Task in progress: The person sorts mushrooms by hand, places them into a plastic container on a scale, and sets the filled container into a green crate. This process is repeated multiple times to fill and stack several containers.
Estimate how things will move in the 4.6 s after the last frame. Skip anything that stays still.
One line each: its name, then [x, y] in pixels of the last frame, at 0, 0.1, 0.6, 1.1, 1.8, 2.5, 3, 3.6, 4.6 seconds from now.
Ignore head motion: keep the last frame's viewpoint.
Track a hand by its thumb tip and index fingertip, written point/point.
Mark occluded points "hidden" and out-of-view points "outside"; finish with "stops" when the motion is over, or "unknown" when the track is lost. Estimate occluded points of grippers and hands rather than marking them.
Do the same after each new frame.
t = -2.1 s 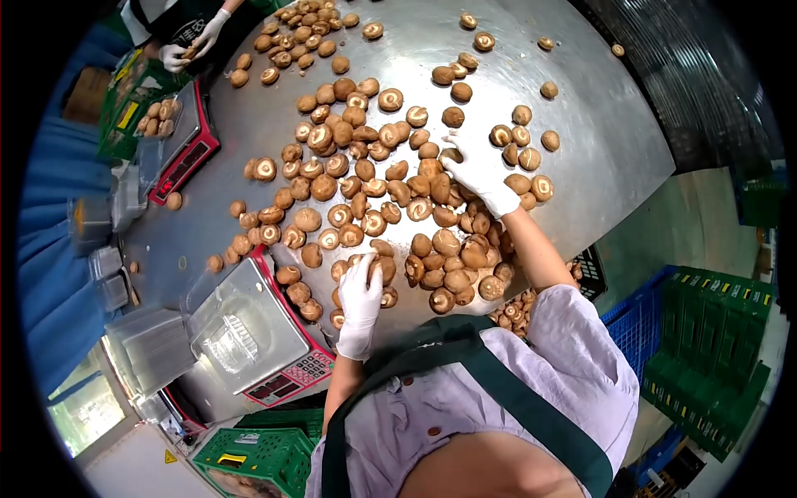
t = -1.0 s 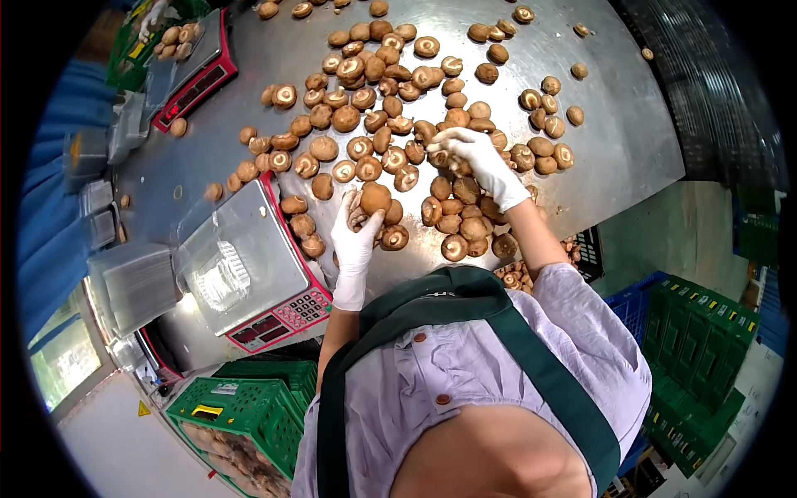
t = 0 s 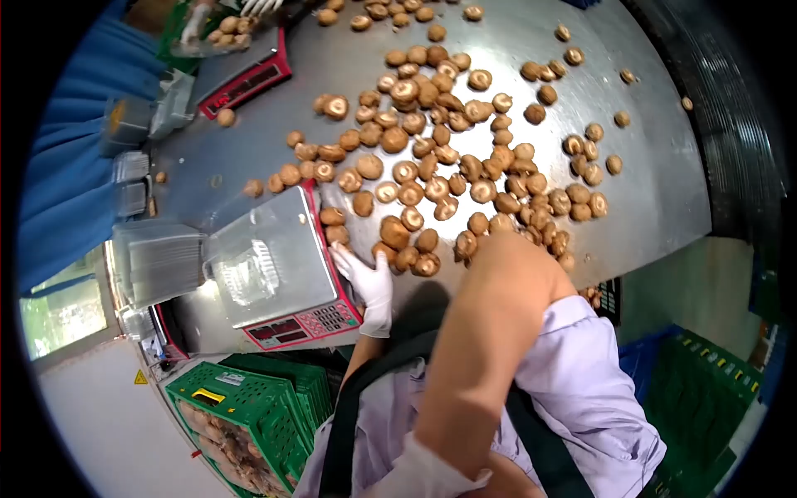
brown mushroom: [225, 117] [225, 117] [225, 117] [225, 117] [225, 117] [225, 117] [225, 117] [225, 117] [214, 130]
brown mushroom: [253, 188] [253, 188] [253, 188] [253, 188] [253, 188] [253, 188] [252, 189] [313, 136] hidden
handful of brown mushrooms: hidden hidden hidden [369, 208] [351, 217] [353, 213] [370, 250] [362, 242] [261, 265]
left hand: [378, 253]/[334, 244] [375, 239]/[334, 227] [365, 203]/[341, 182] [372, 215]/[355, 197] [349, 227]/[335, 211] [324, 203]/[343, 192] [351, 228]/[369, 214] [337, 223]/[356, 212] [234, 260]/[265, 232]
right hand: [334, 468]/[336, 460] [345, 472]/[346, 461] [337, 483]/[342, 472] [315, 393]/[308, 376] [298, 169]/[286, 151] [321, 163]/[316, 159] [259, 193]/[246, 184] [303, 145]/[308, 132] [221, 131]/[213, 126]

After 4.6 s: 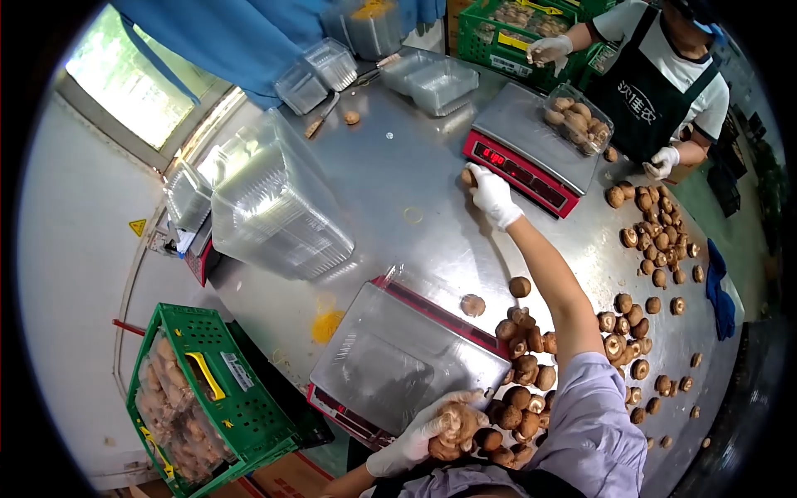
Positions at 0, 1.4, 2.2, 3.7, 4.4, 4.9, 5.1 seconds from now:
handful of brown mushrooms: [453, 430] [385, 383] stops
left hand: [446, 417]/[475, 398] [401, 392]/[388, 367] [496, 442]/[506, 432] [517, 423]/[528, 420] [503, 457]/[515, 435] [517, 477]/[538, 441] [522, 496]/[554, 464]
right hand: [473, 187]/[470, 170] [563, 455]/[562, 444] [546, 452]/[555, 443] [575, 452]/[560, 436] [605, 444]/[629, 433] [603, 443]/[610, 428] [578, 461]/[585, 443]

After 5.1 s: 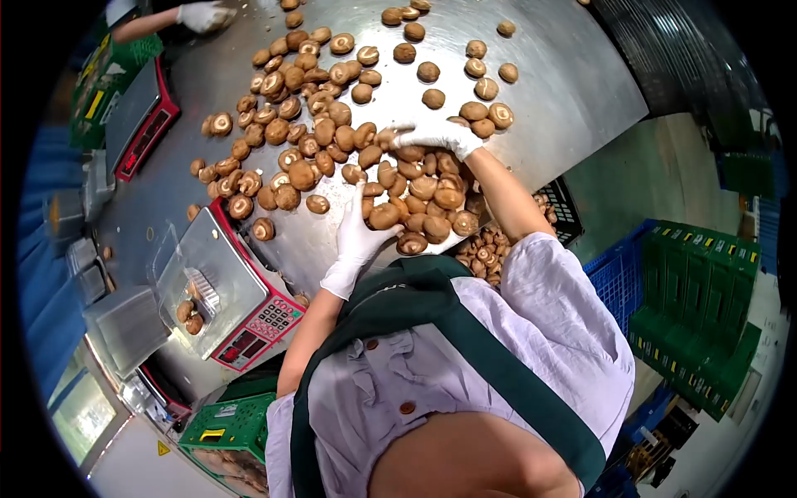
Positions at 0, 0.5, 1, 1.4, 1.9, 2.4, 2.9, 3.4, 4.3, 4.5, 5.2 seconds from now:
heap of brown mushrooms: [421, 193] [511, 228] hidden hidden hidden hidden hidden hidden hidden hidden hidden
heap of brown mushrooms: hidden hidden hidden [319, 138] [325, 120] [349, 128] [474, 182] [535, 230] hidden hidden hidden
left hand: [400, 228]/[360, 179] [493, 263]/[497, 202] [296, 211]/[261, 211] [258, 195]/[234, 204] [266, 157]/[244, 153] [300, 138]/[286, 129] [457, 163]/[439, 144] [522, 215]/[522, 194] [420, 244]/[416, 218] [468, 258]/[473, 228] [274, 163]/[255, 150]
right hand: [392, 146]/[385, 129] [525, 207]/[511, 183] [558, 111]/[551, 108] [508, 48]/[503, 47] [369, 18]/[353, 20] [332, 68]/[311, 73] [454, 132]/[432, 129] [569, 184]/[557, 171] [421, 230]/[418, 219] [483, 235]/[482, 228] [503, 86]/[507, 81]

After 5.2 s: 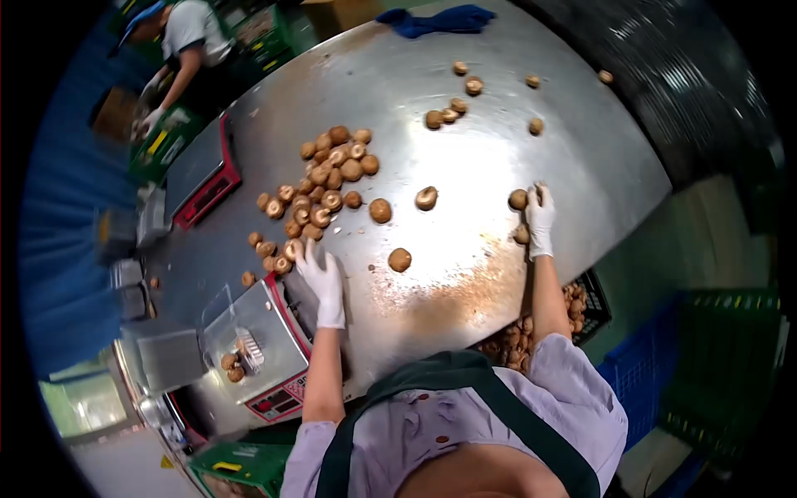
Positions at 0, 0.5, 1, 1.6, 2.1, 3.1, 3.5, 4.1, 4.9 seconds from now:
heap of brown mushrooms: [324, 178] [324, 178] [331, 172] [399, 218] [503, 277] hidden hidden hidden hidden
left hand: [327, 254]/[310, 240] [254, 194]/[247, 204] [284, 165]/[287, 156] [360, 193]/[358, 181] [510, 269]/[509, 249] [392, 322]/[357, 291] [474, 330]/[458, 291] [519, 337]/[522, 307] [314, 305]/[307, 296]
right hand: [531, 189]/[535, 183] [490, 102]/[480, 99] [343, 106]/[333, 116] [376, 173]/[366, 174] [506, 250]/[495, 241] [418, 258]/[421, 237] [468, 304]/[467, 284] [547, 307]/[542, 294] [279, 220]/[279, 216]

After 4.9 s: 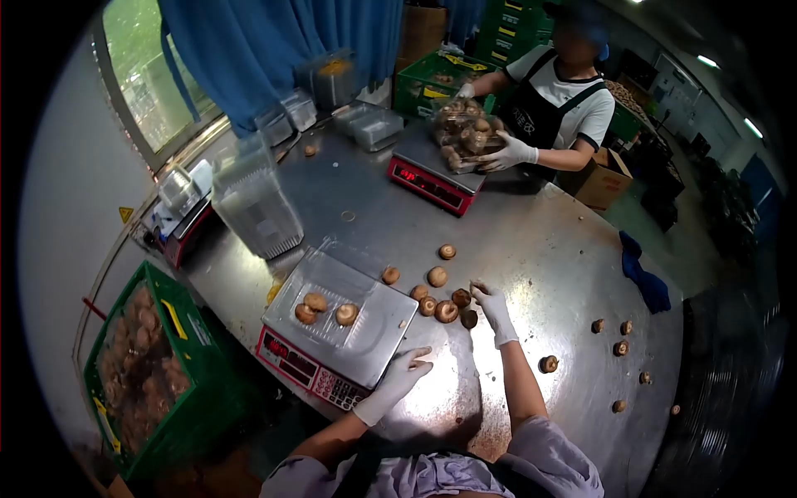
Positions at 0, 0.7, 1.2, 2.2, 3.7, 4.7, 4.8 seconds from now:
clear container filled with mushrooms: hidden hidden hidden [401, 198] [331, 207] [331, 207] [340, 209]
clear container filled with mushrooms: hidden hidden hidden [465, 250] [214, 341] [421, 258] [424, 253]
left hand: [430, 364]/[427, 350] [403, 169]/[392, 175] [387, 174]/[361, 193] [381, 195]/[383, 201] [93, 397]/[100, 400] [287, 254]/[290, 233] [349, 236]/[342, 214]
right hand: [473, 287]/[471, 282] [506, 210]/[489, 216] [490, 246]/[469, 245] [492, 250]/[474, 249] [160, 368]/[170, 346] [431, 255]/[464, 259] [427, 253]/[460, 255]

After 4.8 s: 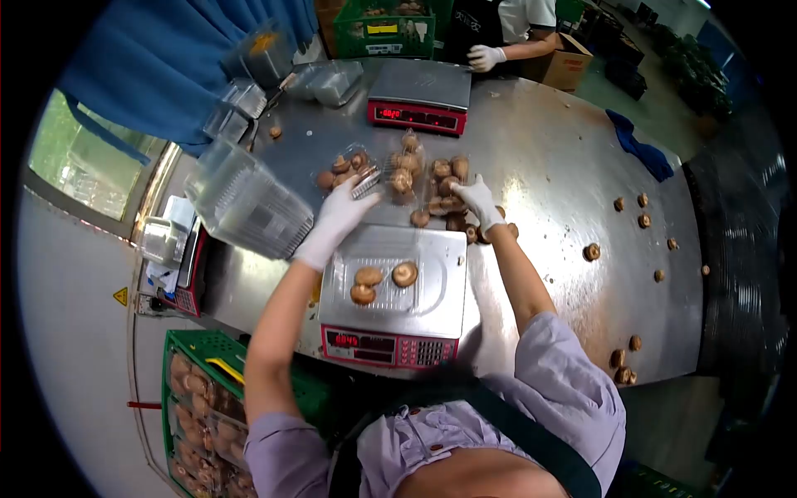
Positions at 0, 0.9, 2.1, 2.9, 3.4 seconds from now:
clear container filled with mushrooms: [347, 173] [291, 227] [252, 454] stops
clear container filled with mushrooms: [447, 184] [431, 182] [240, 469] [245, 426] [245, 426]
clear container filled with mushrooms: [403, 168] [403, 168] [403, 168] [403, 168] [359, 173]
left hand: [378, 196]/[356, 177] [248, 275]/[255, 260] outside [237, 476]/[223, 475] [237, 476]/[222, 474]
right hand: [450, 184]/[478, 175] [469, 183]/[449, 183] [244, 484]/[232, 458] [379, 179]/[392, 182] [377, 146]/[372, 149]

